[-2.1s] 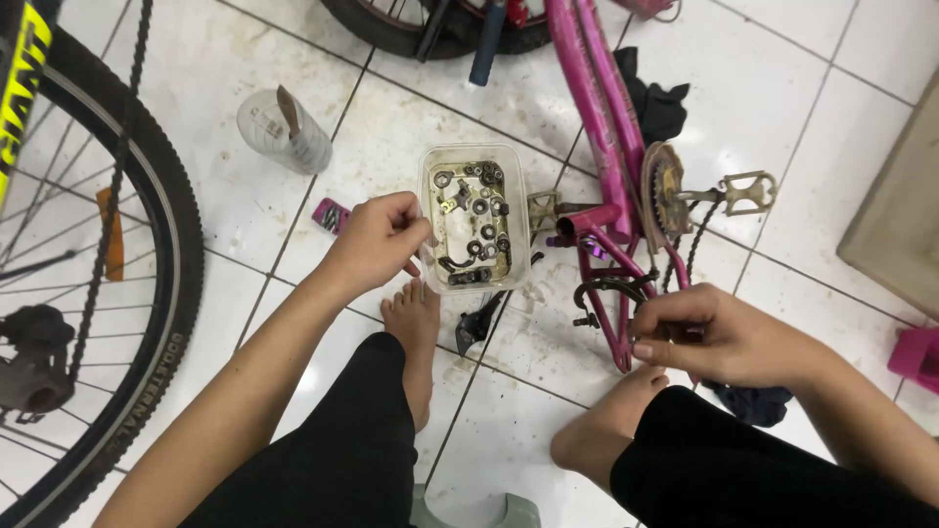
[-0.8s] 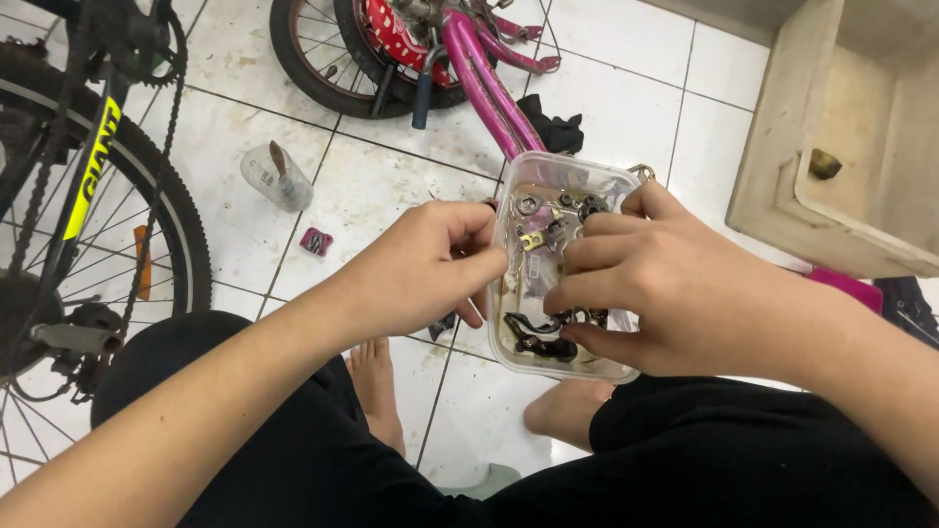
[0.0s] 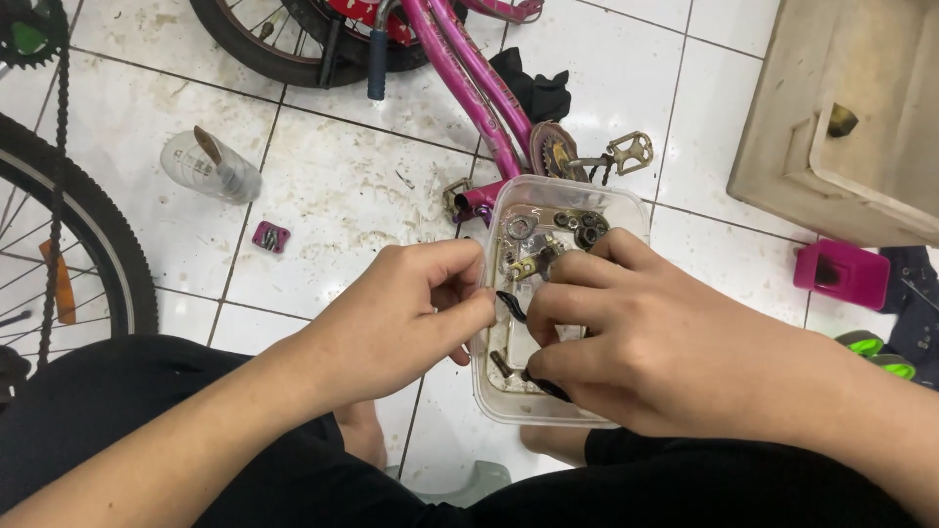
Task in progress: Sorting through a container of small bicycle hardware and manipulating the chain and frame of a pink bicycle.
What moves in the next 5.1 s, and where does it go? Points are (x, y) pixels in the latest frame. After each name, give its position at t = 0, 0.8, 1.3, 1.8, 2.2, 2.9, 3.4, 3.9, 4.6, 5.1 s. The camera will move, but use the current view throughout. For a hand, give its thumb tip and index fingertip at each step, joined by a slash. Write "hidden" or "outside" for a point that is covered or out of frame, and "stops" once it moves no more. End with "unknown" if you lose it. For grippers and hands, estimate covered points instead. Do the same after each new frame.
clear plastic container of small bicycle hardware: (558, 301) (543, 285) (536, 269) (535, 269) (538, 268) (537, 265) (541, 268) (551, 285) (554, 292) (548, 284)
left hand: (484, 309)/(475, 326) (479, 296)/(464, 313) (461, 281)/(451, 302) (461, 286)/(446, 305) (464, 285)/(450, 304) (464, 284)/(454, 305) (464, 288)/(452, 309) (476, 300)/(464, 320) (472, 308)/(458, 325) (475, 302)/(457, 325)
right hand: (547, 410)/(562, 384) (617, 299)/(614, 293) (614, 309)/(616, 304) (616, 291)/(599, 278) (609, 330)/(591, 317) (548, 402)/(607, 327) (622, 323)/(599, 306) (583, 291)/(572, 270) (654, 331)/(629, 326) (620, 364)/(633, 364)

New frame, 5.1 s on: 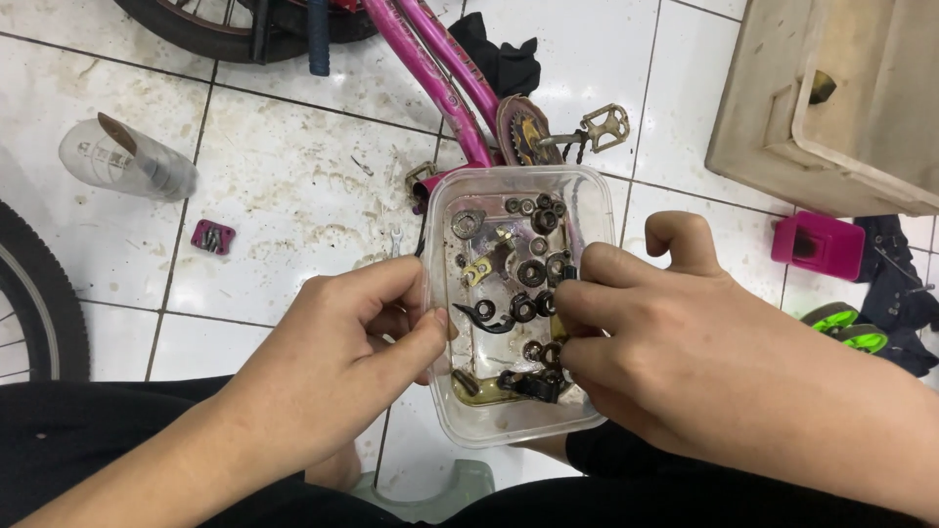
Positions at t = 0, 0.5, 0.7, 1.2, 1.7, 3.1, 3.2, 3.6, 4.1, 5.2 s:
clear plastic container of small bicycle hardware: (519, 305) (521, 306) (518, 306) (519, 317) (521, 318) (522, 321) (522, 321) (521, 320) (512, 313) (412, 285)
small dark metal nut: hidden hidden hidden (566, 289) (564, 295) (602, 277) (593, 263) (578, 264) (573, 249) (491, 244)
left hand: (438, 329)/(419, 357) (437, 329)/(414, 353) (437, 331)/(421, 352) (436, 338)/(417, 361) (436, 341)/(420, 364) (438, 344)/(420, 365) (438, 340)/(419, 363) (435, 340)/(416, 363) (428, 336)/(419, 357) (339, 321)/(328, 345)
right hand: (601, 390)/(614, 389) (606, 383)/(592, 352) (572, 378)/(537, 349) (627, 279)/(605, 266) (594, 319)/(593, 294) (610, 285)/(619, 280) (598, 276)/(578, 252) (584, 286)/(580, 267) (575, 263)/(569, 250) (509, 259)/(487, 249)

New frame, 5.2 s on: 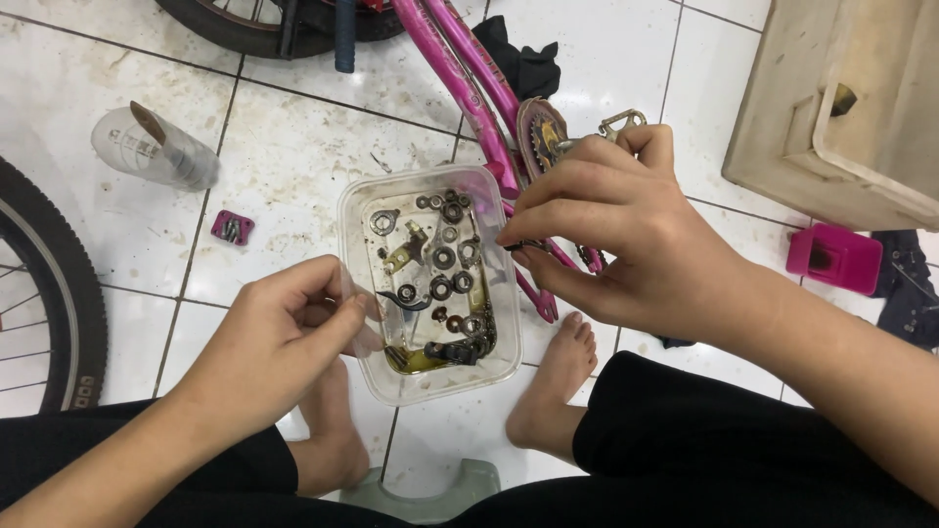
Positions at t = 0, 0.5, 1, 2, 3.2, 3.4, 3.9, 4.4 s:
clear plastic container of small bicycle hardware: (430, 283) (461, 309) (443, 290) (477, 332) (480, 334) (483, 338) stops
small dark metal nut: (514, 246) (504, 254) (564, 193) (505, 283) hidden hidden hidden hidden
small dark metal nut: hidden hidden hidden hidden hidden (515, 250) (520, 258) (576, 225)
left hand: (357, 316)/(345, 339) (388, 335)/(381, 353) (372, 320)/(360, 347) (400, 354)/(389, 377) (403, 361)/(396, 381) (407, 366)/(394, 386) stops
right hand: (530, 262)/(509, 251) (516, 265)/(501, 256) (578, 221)/(568, 193) (523, 303)/(509, 281) (533, 260)/(507, 242) (521, 253)/(503, 237) (521, 266)/(517, 252) (591, 237)/(590, 214)

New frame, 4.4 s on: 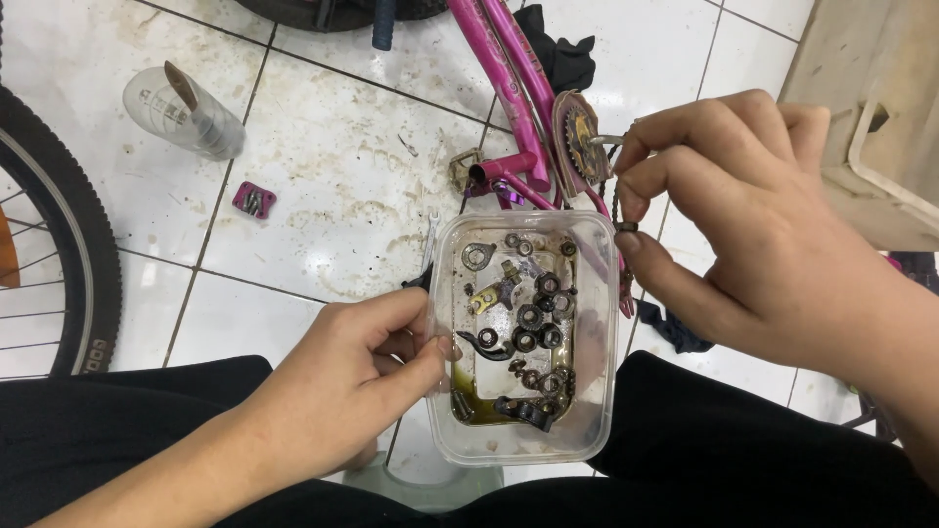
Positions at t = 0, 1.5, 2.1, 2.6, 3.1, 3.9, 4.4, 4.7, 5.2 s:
small dark metal nut: (627, 227) (553, 267) (569, 256) hidden hidden hidden hidden hidden hidden
right hand: (640, 240)/(644, 217) (557, 271)/(567, 261) (577, 280)/(568, 245) (556, 281)/(554, 273) (551, 307)/(535, 290) (552, 279)/(529, 255) (547, 287)/(551, 271) (540, 292)/(544, 271) (551, 284)/(559, 281)

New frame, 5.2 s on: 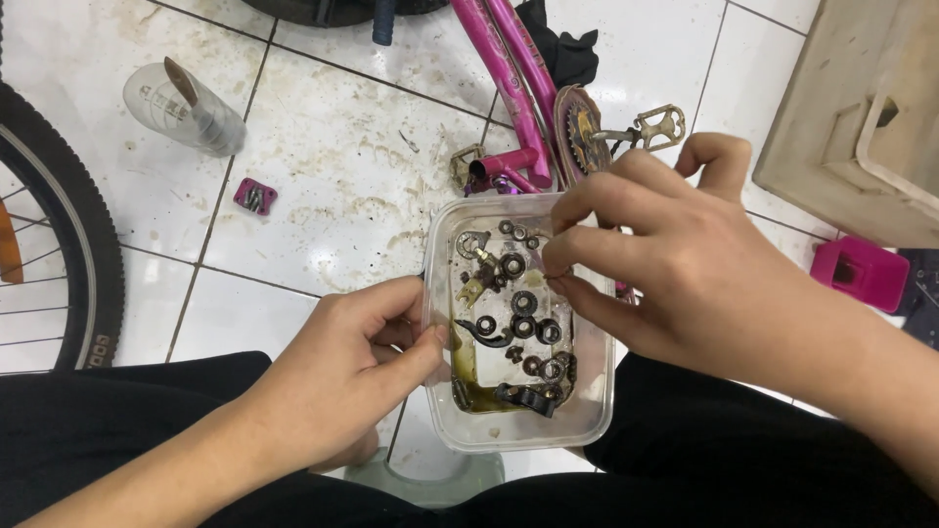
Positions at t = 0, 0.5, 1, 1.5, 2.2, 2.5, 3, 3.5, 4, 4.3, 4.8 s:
clear plastic container of small bicycle hardware: (518, 321) (520, 318) (518, 311) (518, 307) (520, 306) (518, 301) (518, 298) (524, 309) (529, 315) (531, 311) (533, 309)
right hand: (557, 280)/(566, 277) (605, 262)/(592, 271) (596, 381)/(573, 377) (587, 375)/(549, 353) (596, 359)/(586, 340) (605, 326)/(591, 298) (604, 357)/(576, 346) (573, 355)/(559, 334) (570, 355)/(553, 331) (524, 364)/(531, 356) (574, 400)/(586, 396)

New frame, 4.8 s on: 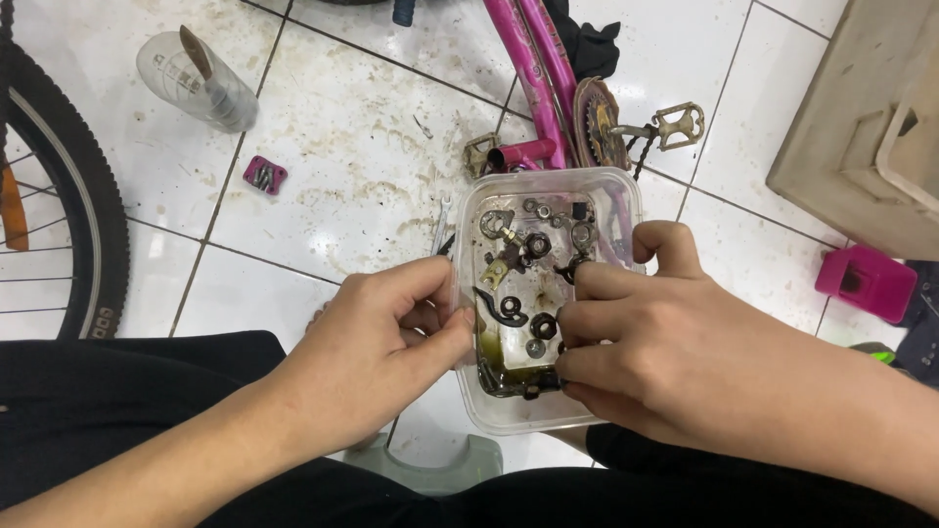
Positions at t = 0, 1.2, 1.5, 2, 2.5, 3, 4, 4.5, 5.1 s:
clear plastic container of small bicycle hardware: (549, 301) (538, 288) (542, 288) (553, 293) (572, 318) (608, 261) (587, 244) (571, 245) (571, 245)
left hand: (463, 330)/(447, 345) (464, 319)/(447, 338) (464, 319)/(447, 340) (471, 326)/(453, 344) (488, 337)/(475, 353) (533, 265)/(518, 271) (523, 255)/(513, 260) (507, 257)/(496, 262) (509, 254)/(500, 262)
right hand: (587, 395)/(599, 392) (575, 376)/(585, 357) (552, 377)/(559, 346) (590, 374)/(555, 366) (633, 347)/(618, 317) (655, 261)/(640, 225) (592, 198)/(600, 176) (582, 195)/(580, 170) (565, 184)/(560, 164)

